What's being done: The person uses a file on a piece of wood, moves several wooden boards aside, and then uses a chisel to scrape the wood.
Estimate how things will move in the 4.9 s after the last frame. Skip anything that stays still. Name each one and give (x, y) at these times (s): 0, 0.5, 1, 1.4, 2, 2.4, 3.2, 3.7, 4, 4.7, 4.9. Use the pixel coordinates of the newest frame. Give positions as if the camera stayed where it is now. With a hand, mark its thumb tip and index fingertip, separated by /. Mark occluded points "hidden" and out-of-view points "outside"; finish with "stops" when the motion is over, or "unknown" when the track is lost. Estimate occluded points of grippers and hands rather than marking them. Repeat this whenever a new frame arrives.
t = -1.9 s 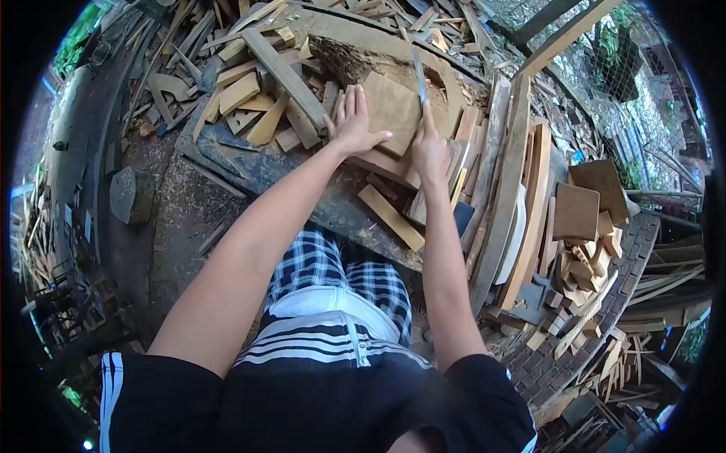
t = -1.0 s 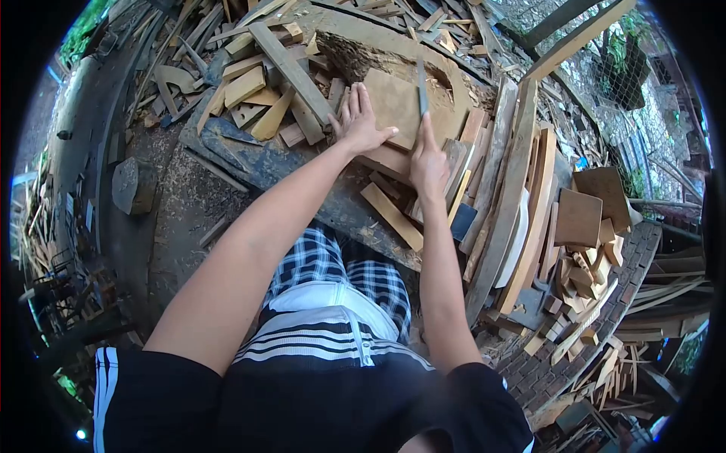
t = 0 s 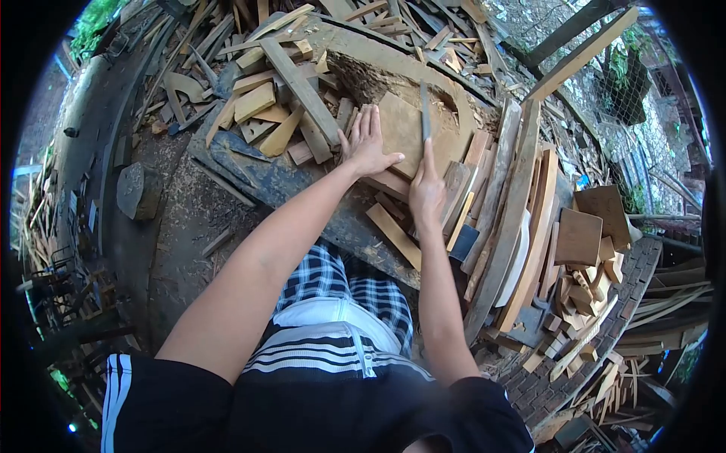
square wooden board: hidden (408, 134) (402, 138) (389, 130) stops
metal file with white wrapped handle: (427, 121) (453, 110) (435, 134) (402, 133) (502, 198) (475, 200) (464, 201) (467, 202) (462, 222) (435, 205) (435, 203)
right hand: (422, 162)/(432, 139) (454, 139)/(459, 123) (437, 166)/(442, 150) (412, 177)/(415, 156) (485, 221)/(498, 211) (461, 235)/(466, 226) (467, 213)/(464, 211) (467, 214)/(468, 214) (459, 235)/(460, 235) (445, 228)/(458, 222) (454, 257)/(459, 263)

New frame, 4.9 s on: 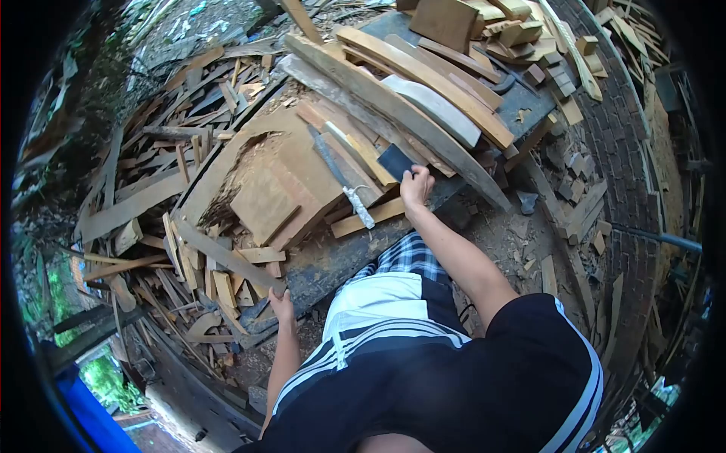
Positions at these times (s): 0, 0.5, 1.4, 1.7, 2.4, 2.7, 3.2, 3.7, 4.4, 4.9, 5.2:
metal file with white wrapped handle: (340, 178) (340, 178) (340, 178) (340, 178) (340, 178) (339, 162) (375, 142) (377, 162) stops
wide chisel with brown handle: hidden hidden hidden hidden hidden hidden (344, 166) (345, 160) (293, 184) (302, 213) (277, 194)
black sandpaper sheet: (397, 162) (358, 129) (358, 129) (358, 129) (358, 129) (358, 129) (358, 129) (358, 129) hidden hidden hidden
long curved grey plank: (405, 111) (405, 111) (431, 90) (434, 67) (406, 57) (406, 60) (382, 58) (382, 89) (351, 108) stops
curved orange-brown plank: (432, 80) (432, 80) (409, 61) (412, 58) (411, 63) (410, 66) (409, 70) (418, 80) (411, 80) stops
wavy pale wooden plank: hidden hidden (406, 94) (406, 79) (402, 73) (397, 87) (389, 87) (368, 108) hidden hidden hidden
short grey wooden block: (348, 170) (348, 170) (348, 170) (348, 170) (348, 170) (345, 162) (357, 144) (355, 151) stops
left hand: (287, 291)/(272, 286) (309, 280)/(290, 267) (322, 289)/(306, 276) (326, 293)/(311, 280) (350, 224)/(336, 221) (382, 187)/(352, 186) (400, 179)/(372, 165) (372, 183)/(360, 189) (354, 234)/(344, 222) (287, 225)/(236, 194) (291, 220)/(237, 200)
right hand: (405, 173)/(415, 168) (384, 175)/(381, 158) (469, 129)/(458, 95) (479, 101)/(470, 71) (466, 95)/(468, 77) (465, 109)/(467, 79) (463, 116)/(457, 84) (435, 156)/(424, 120) (303, 201)/(283, 181) (317, 226)/(295, 212) (291, 208)/(271, 195)

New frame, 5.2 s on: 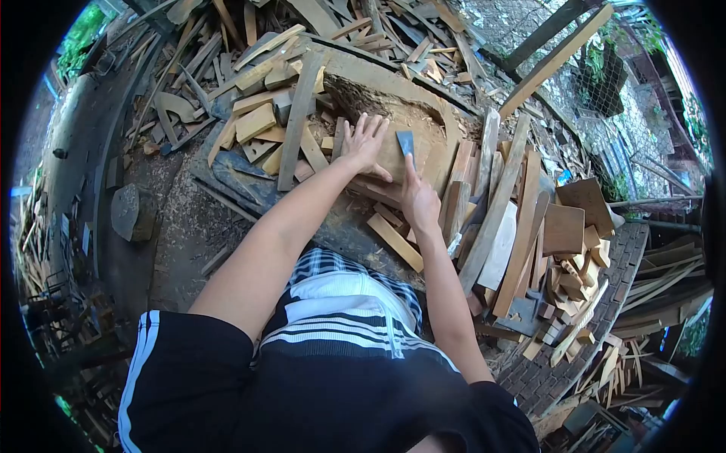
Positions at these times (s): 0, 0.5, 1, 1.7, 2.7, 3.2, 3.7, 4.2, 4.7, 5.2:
square wooden board: (383, 148) (386, 151) (386, 153) hidden hidden hidden (398, 151) (390, 152) stops
wide chisel with brown handle: (410, 162) (409, 159) (412, 156) (415, 189) (417, 187) (420, 186) (420, 171) (434, 180) (416, 182) (409, 162)
right hand: (407, 182)/(411, 158) (410, 177)/(412, 155) (410, 174)/(415, 150) (415, 209)/(419, 183) (417, 208)/(420, 183) (419, 207)/(424, 183) (419, 188)/(422, 164) (431, 196)/(437, 177) (416, 205)/(420, 180) (409, 179)/(412, 158)

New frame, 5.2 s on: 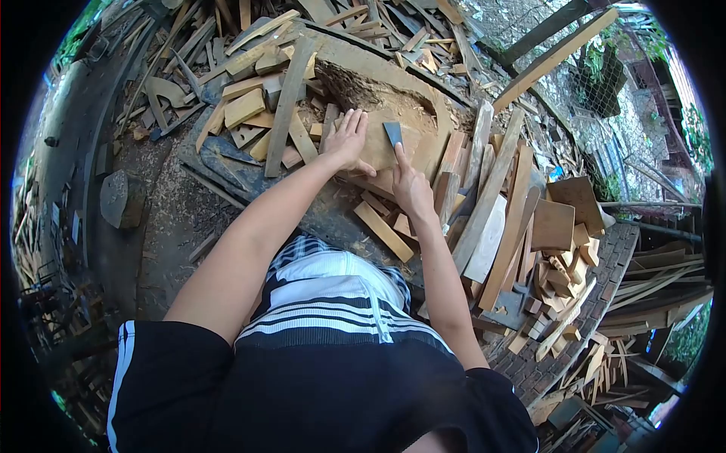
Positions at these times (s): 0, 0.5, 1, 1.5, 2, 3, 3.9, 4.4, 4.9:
wide chisel with brown handle: (398, 151) (400, 150) (396, 161) (394, 161) (396, 147) (393, 138) (384, 147) (378, 148) (367, 146)
right hand: (397, 168)/(401, 147) (399, 166)/(402, 146) (395, 176)/(398, 154) (391, 174)/(396, 153) (393, 164)/(397, 143) (392, 154)/(394, 129) (382, 166)/(387, 142) (377, 165)/(380, 141) (365, 166)/(368, 139)

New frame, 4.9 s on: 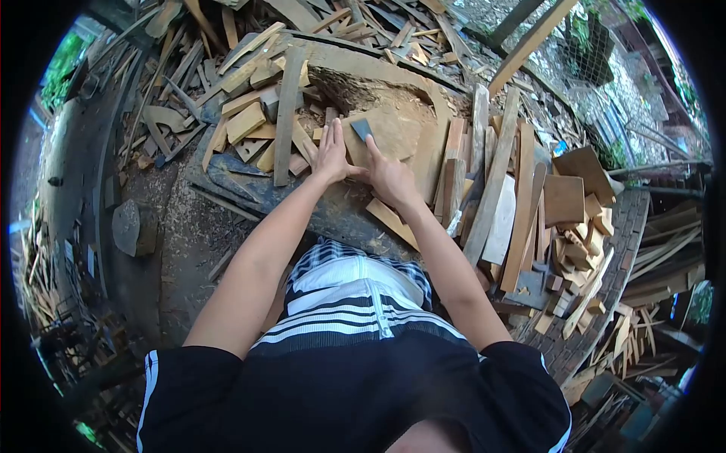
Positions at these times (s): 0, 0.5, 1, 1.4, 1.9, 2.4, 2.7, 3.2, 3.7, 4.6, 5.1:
wide chisel with brown handle: (370, 143) (367, 140) (375, 139) (394, 167) (396, 166) (396, 170) (395, 149) (401, 144) (407, 155) (408, 144) (410, 169)
right hand: (371, 162)/(370, 135) (368, 158)/(369, 134) (377, 163)/(379, 135) (394, 189)/(396, 161) (395, 188)/(398, 162) (395, 196)/(398, 170) (395, 167)/(397, 142) (399, 162)/(404, 141) (404, 171)/(410, 152) (404, 157)/(410, 138) (408, 188)/(412, 167)

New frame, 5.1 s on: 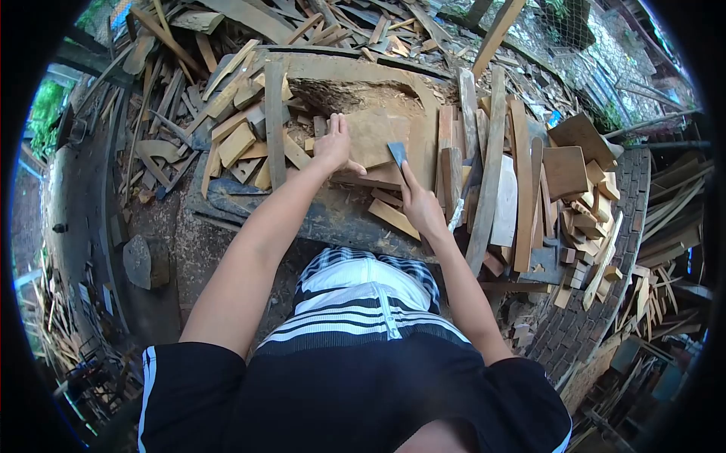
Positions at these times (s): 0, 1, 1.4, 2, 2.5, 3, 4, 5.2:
wide chisel with brown handle: (404, 166) (397, 155) (389, 143) (385, 167) (379, 172) (375, 175) (363, 182) (347, 137)
right hand: (405, 186)/(406, 163) (396, 167)/(397, 145) (391, 160)/(392, 137) (387, 191)/(384, 164) (382, 195)/(381, 170) (378, 198)/(377, 169) (365, 207)/(365, 177) (347, 159)/(349, 131)

